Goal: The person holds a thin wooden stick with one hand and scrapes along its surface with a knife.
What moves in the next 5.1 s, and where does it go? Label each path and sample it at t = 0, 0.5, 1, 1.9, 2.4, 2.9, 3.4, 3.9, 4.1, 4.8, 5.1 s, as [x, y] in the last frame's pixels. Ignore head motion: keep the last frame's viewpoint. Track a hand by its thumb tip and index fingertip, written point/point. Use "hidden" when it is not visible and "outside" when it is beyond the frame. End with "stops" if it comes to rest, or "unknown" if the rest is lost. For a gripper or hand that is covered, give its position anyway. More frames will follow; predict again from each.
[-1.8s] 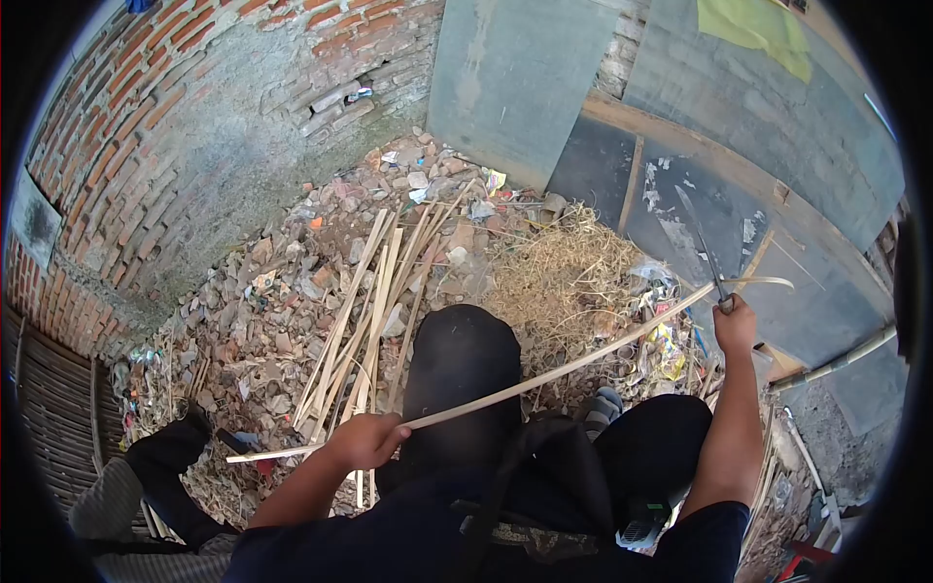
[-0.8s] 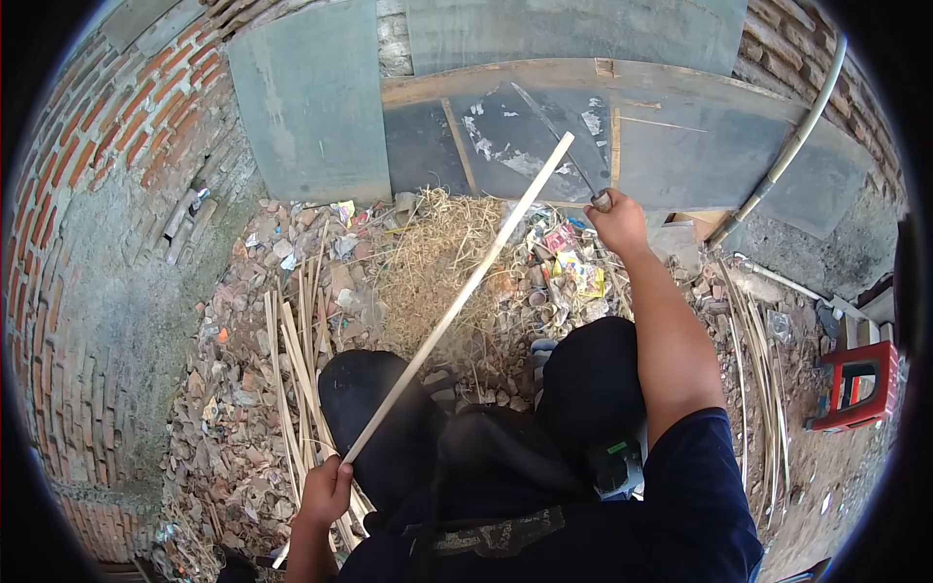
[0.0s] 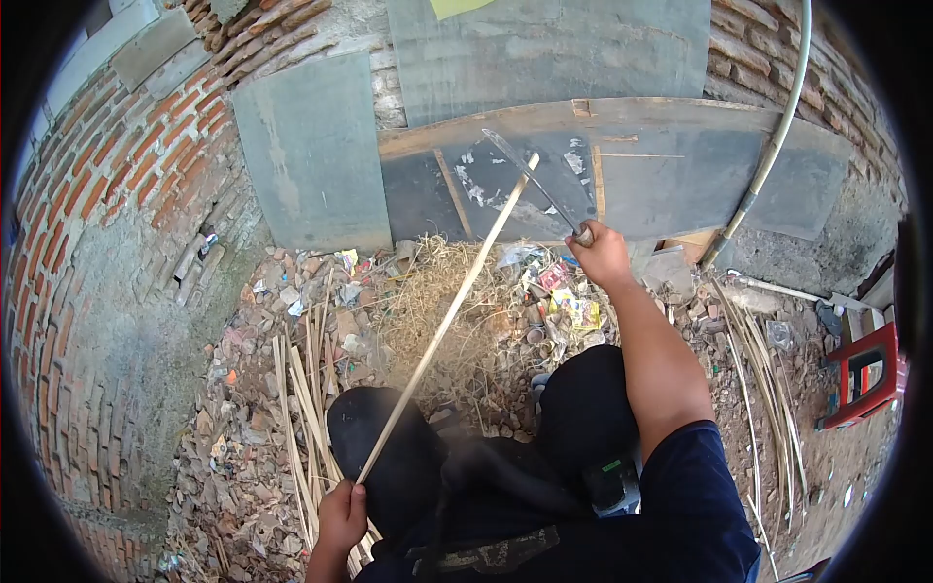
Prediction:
long thin bamboo stick: [417, 377] [418, 355] [437, 345] [435, 360] [421, 359] [416, 373] [418, 381] [428, 391] [430, 382] stops
long knife with wooden handle: [541, 188] [515, 176] [493, 181] [489, 186] [446, 282] [453, 292] [461, 272] [465, 281] [467, 258] [454, 291] [484, 247]
left hand: [361, 486]/[357, 499] [366, 470]/[365, 478] [384, 457]/[382, 464] [371, 487]/[362, 501] [367, 484]/[367, 498] [358, 489]/[354, 508] [361, 491]/[357, 507] [361, 492]/[351, 504] stops
right hand: [569, 240]/[581, 229] [532, 249]/[539, 244] [511, 268]/[506, 249] [515, 256]/[519, 239] [511, 300]/[515, 284] [519, 301]/[516, 286] [519, 294]/[522, 286] [527, 297]/[528, 288] [527, 290]/[526, 279] [523, 300]/[521, 286] [538, 280]/[541, 270]

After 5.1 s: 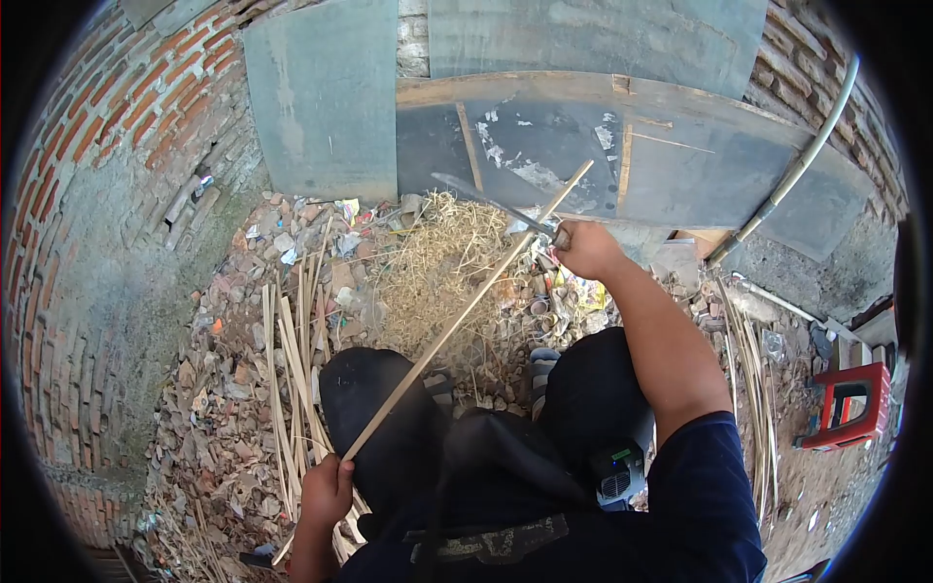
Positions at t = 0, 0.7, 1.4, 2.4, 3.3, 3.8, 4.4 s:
long thin bamboo stick: [433, 348] [427, 328] [421, 337] [426, 330] [425, 324] [429, 346] [438, 323]
long knife with wooden handle: [507, 208] [478, 231] [500, 204] [490, 213] [484, 215] [517, 187] [500, 203]
right hand: [561, 251]/[564, 241] [542, 259]/[540, 247] [564, 246]/[561, 235] [559, 251]/[558, 242] [552, 253]/[549, 247] [568, 236]/[564, 227] [564, 245]/[566, 227]

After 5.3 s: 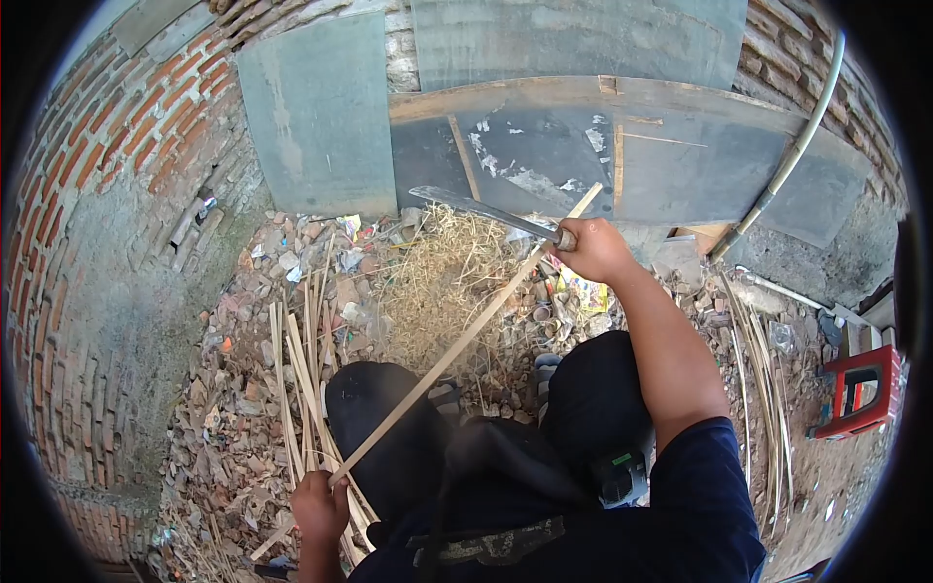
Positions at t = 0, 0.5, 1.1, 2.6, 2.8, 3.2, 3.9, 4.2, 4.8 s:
long thin bamboo stick: [440, 366] [434, 339] [436, 343] [429, 330] [427, 333] [430, 334] [423, 334] [423, 330] [395, 323]
long knife with wooden handle: [499, 216] [481, 245] [445, 298] [445, 278] [440, 282] [435, 306] [434, 279] [429, 277] [417, 295]
left hand: [341, 480]/[329, 479] [356, 466]/[350, 480] [359, 463]/[350, 475] [357, 460]/[352, 475] stops
right hand: [554, 253]/[563, 238] [543, 269]/[551, 257] [531, 287]/[525, 278] [523, 290]/[520, 276] [523, 289]/[517, 276] [521, 294]/[511, 280] [515, 280]/[512, 268] [497, 283]/[502, 269] [487, 302]/[497, 275]

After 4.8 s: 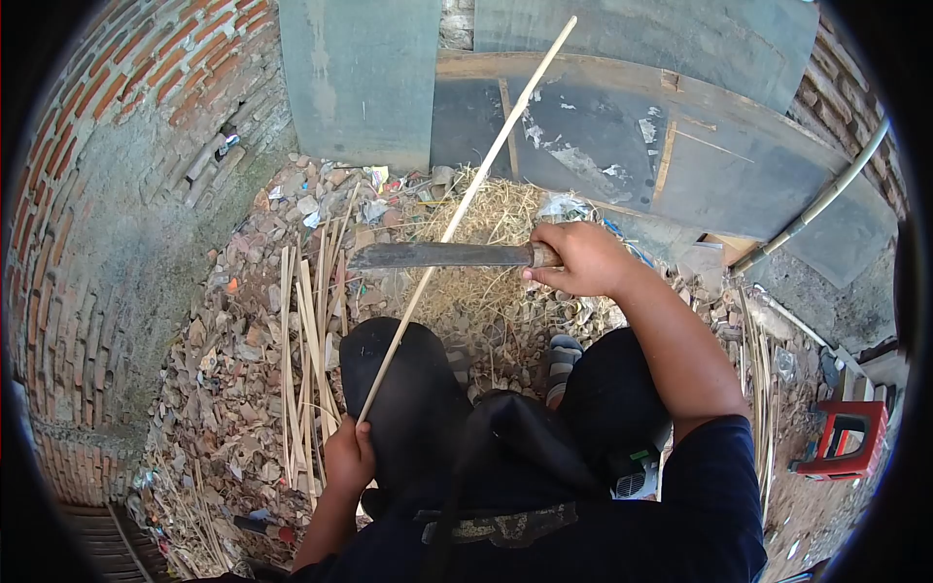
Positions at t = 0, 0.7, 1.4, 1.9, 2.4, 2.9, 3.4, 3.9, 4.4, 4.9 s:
long thin bamboo stick: [424, 281] [424, 285] [434, 293] [431, 300] [441, 325] [458, 306] [455, 307] [443, 312] [443, 312] [439, 304]
long knife with wooden handle: [459, 255] [471, 201] [473, 214] [484, 198] [511, 205] [478, 238] [482, 229] [526, 172] [534, 170] [520, 177]
right hand: [533, 274]/[546, 247] [521, 243]/[549, 228] [548, 250]/[550, 234] [552, 240]/[553, 230] [578, 242]/[574, 231] [561, 259]/[561, 244] [567, 250]/[567, 238] [580, 227]/[581, 217] [583, 228]/[583, 220] [573, 231]/[574, 219]

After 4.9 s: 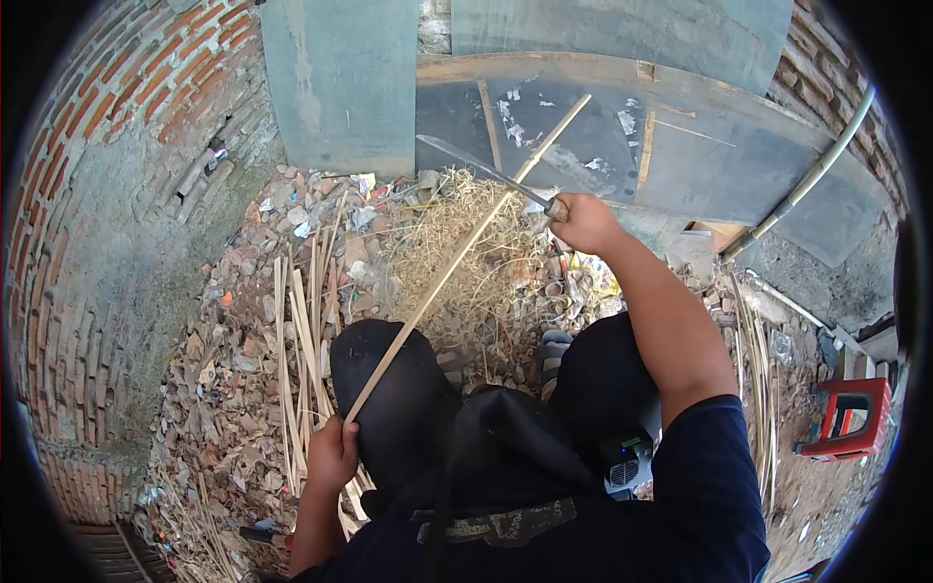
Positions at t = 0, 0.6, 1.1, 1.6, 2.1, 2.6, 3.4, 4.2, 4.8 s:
long knife with wooden handle: [499, 175] [459, 237] [472, 202] [481, 193] [491, 188] [494, 201] [491, 182] [475, 208] [498, 177]
right hand: [554, 224]/[555, 213] [542, 250]/[539, 233] [538, 242]/[537, 235] [544, 228]/[545, 219] [554, 229]/[552, 218] [564, 235]/[562, 226] [549, 230]/[550, 218] [548, 239]/[546, 229] [558, 221]/[560, 211]

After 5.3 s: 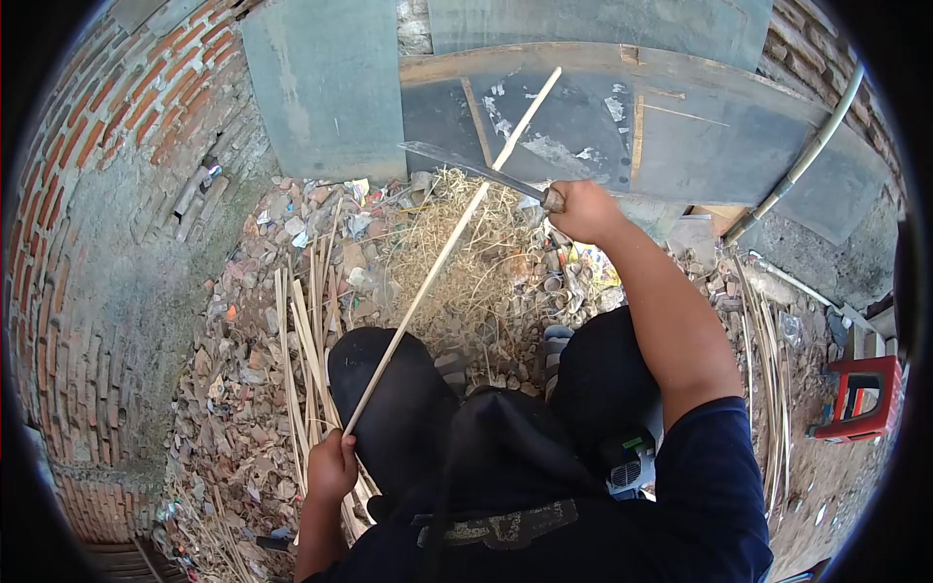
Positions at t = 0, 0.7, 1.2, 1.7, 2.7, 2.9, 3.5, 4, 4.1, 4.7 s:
long thin bamboo stick: [415, 300] [434, 293] [435, 304] [423, 306] [426, 301] [422, 304] [431, 293] [428, 297] [429, 302] [419, 307]
long knife with wooden handle: [490, 173] [458, 217] [462, 232] [505, 158] [476, 189] [489, 171] [503, 145] [459, 208] [463, 213] [456, 221]
right hand: [556, 216]/[557, 204] [548, 227]/[547, 214] [547, 236]/[547, 224] [566, 208]/[565, 193] [553, 216]/[549, 203] [558, 211]/[553, 198] [566, 204]/[568, 189] [542, 220]/[537, 206] [546, 224]/[541, 210] [536, 239]/[531, 228]

